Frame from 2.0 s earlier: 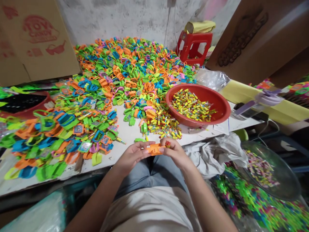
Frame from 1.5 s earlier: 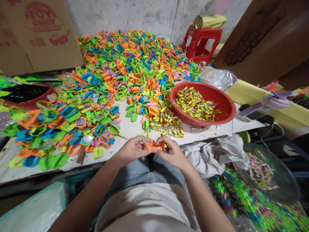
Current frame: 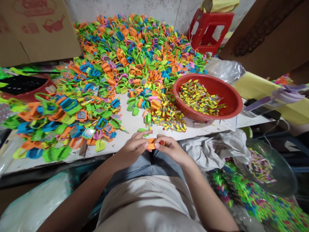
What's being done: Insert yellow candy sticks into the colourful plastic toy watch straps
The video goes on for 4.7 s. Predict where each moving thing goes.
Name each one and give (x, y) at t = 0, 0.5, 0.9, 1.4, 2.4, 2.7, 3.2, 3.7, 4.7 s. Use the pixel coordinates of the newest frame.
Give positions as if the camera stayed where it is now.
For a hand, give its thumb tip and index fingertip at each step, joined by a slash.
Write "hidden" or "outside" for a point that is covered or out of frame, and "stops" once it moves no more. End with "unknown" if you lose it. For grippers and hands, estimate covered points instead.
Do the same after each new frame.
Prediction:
orange toy watch: (151, 144) (152, 142) (150, 145) (148, 149) (146, 139) (144, 144) (143, 145) (139, 146) (43, 101)
yellow candy stick: hidden (158, 147) (156, 148) (154, 154) (160, 145) (162, 142) (155, 143) (151, 148) hidden
left hand: (149, 144)/(150, 153) (147, 144)/(150, 150) (151, 145)/(149, 156) (148, 152)/(147, 159) (152, 143)/(148, 134) (154, 148)/(151, 136) (154, 149)/(149, 139) (143, 146)/(142, 138) (96, 117)/(91, 107)
right hand: (154, 145)/(154, 149) (157, 150)/(151, 149) (153, 149)/(152, 153) (155, 156)/(148, 158) (158, 143)/(159, 138) (161, 145)/(157, 142) (157, 146)/(152, 140) (148, 149)/(151, 144) (164, 131)/(165, 131)

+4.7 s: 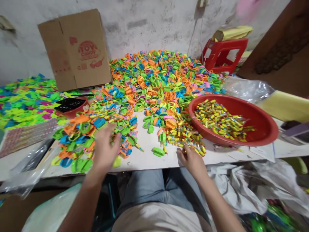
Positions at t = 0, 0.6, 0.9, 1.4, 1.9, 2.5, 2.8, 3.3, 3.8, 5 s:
green toy watch: (158, 152) (167, 154) (168, 162) (169, 169) (174, 178) (175, 180) (175, 185) (167, 170) (163, 166) (61, 125)
yellow candy stick: (184, 150) (181, 160) (180, 164) (178, 168) (180, 174) (182, 177) (182, 180) (178, 172) (175, 168) hidden
left hand: (120, 134)/(117, 125) (168, 156)/(164, 153) (171, 166)/(168, 151) (171, 171)/(170, 174) (172, 173)/(169, 187) (173, 175)/(173, 188) (173, 181)/(173, 193) (171, 176)/(164, 166) (168, 172)/(166, 158) (64, 124)/(60, 119)
right hand: (181, 152)/(182, 152) (181, 161)/(182, 158) (174, 163)/(171, 161) (171, 169)/(174, 174) (175, 175)/(175, 178) (174, 176)/(176, 181) (174, 181)/(176, 186) (180, 172)/(178, 171) (175, 172)/(173, 168) (179, 153)/(178, 148)

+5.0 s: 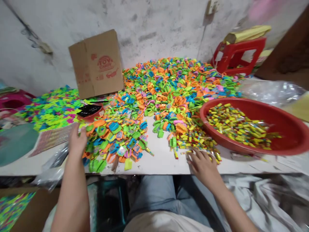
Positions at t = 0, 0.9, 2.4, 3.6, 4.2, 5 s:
green toy watch: (173, 142) hidden (137, 142) hidden hidden hidden
yellow candy stick: hidden (193, 161) (148, 138) hidden hidden hidden
green toy watch: hidden (161, 133) (161, 133) (160, 132) (176, 156) (173, 162)
yellow candy stick: hidden hidden hidden (183, 164) (188, 166) (195, 169)
right hand: (191, 159)/(189, 154) (192, 163)/(197, 164) (181, 159)/(183, 150) (181, 164)/(179, 163) (187, 167)/(182, 164) (195, 173)/(191, 166)

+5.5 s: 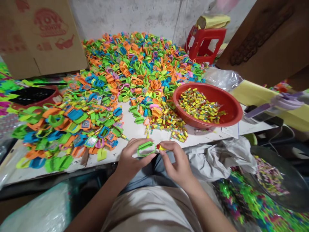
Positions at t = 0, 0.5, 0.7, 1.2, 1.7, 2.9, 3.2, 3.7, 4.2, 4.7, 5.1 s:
green toy watch: (146, 150) (143, 157) (123, 143) (55, 112) hidden hidden hidden hidden hidden hidden hidden
yellow candy stick: (161, 148) (154, 161) (139, 143) hidden hidden hidden hidden hidden hidden hidden hidden
green toy watch: (140, 121) (140, 121) (140, 121) (140, 121) (138, 119) (143, 143) (143, 144) (104, 122) (61, 107) hidden hidden
yellow candy stick: hidden hidden hidden hidden hidden (157, 144) (153, 144) (117, 119) hidden hidden hidden
green toy watch: hidden hidden hidden hidden hidden (134, 112) (134, 112) (134, 112) (134, 112) (135, 111) (149, 137)
yellow candy stick: hidden hidden hidden hidden hidden hidden hidden hidden hidden (150, 135) (160, 145)
left hand: (152, 152)/(151, 141) (151, 160)/(151, 151) (135, 149)/(134, 141) (69, 111)/(56, 106) (138, 122)/(138, 118) (148, 147)/(145, 137) (147, 148)/(144, 136) (110, 121)/(108, 113) (80, 107)/(75, 103) (138, 114)/(138, 114) (151, 140)/(146, 128)
right hand: (163, 151)/(161, 149) (152, 160)/(154, 163) (146, 159)/(150, 149) (155, 151)/(155, 141) (160, 139)/(156, 133) (157, 145)/(157, 144) (153, 149)/(154, 148) (149, 147)/(153, 135) (154, 141)/(151, 134) (151, 139)/(150, 139) (160, 148)/(156, 144)

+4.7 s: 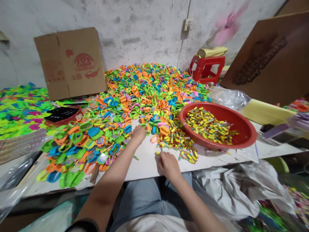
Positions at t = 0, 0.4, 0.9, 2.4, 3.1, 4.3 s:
green toy watch: (144, 128) (158, 156) (154, 162) (153, 168) (89, 125) hidden
yellow candy stick: (158, 153) (169, 165) (171, 165) (164, 168) hidden hidden
orange toy watch: (154, 139) (154, 139) (154, 139) (154, 139) (154, 139) (155, 148)
left hand: (147, 131)/(147, 131) (160, 159)/(155, 145) (164, 168)/(158, 155) (163, 171)/(159, 161) (99, 125)/(89, 117) (154, 144)/(155, 138)
right hand: (159, 157)/(159, 157) (169, 168)/(165, 164) (172, 169)/(168, 163) (163, 173)/(165, 174) (167, 167)/(168, 156) (168, 162)/(166, 157)

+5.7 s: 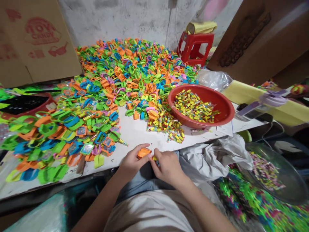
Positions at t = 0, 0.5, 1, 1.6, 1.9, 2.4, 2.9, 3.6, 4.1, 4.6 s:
orange toy watch: (143, 153) (79, 117) hidden hidden hidden hidden hidden hidden hidden hidden
orange toy watch: (136, 115) (136, 115) (136, 115) (142, 124) (145, 146) (143, 153) (143, 155) (131, 154) (122, 155) (114, 156)
yellow candy stick: hidden hidden (162, 140) (163, 144) (154, 149) (159, 151) (157, 153) (143, 152) (128, 151) (123, 150)
left hand: (150, 153)/(149, 145) (89, 116)/(84, 110) (116, 122)/(116, 118) (143, 125)/(140, 120) (147, 150)/(149, 139) (152, 156)/(141, 136) (152, 161)/(144, 139) (135, 152)/(136, 156) (127, 153)/(124, 155) (128, 122)/(128, 117)
right hand: (151, 158)/(153, 156) (164, 145)/(166, 141) (162, 141)/(162, 139) (163, 145)/(161, 143) (154, 149)/(151, 145) (159, 152)/(157, 149) (157, 155)/(155, 155) (153, 153)/(154, 145) (173, 142)/(173, 139) (166, 141)/(165, 141)

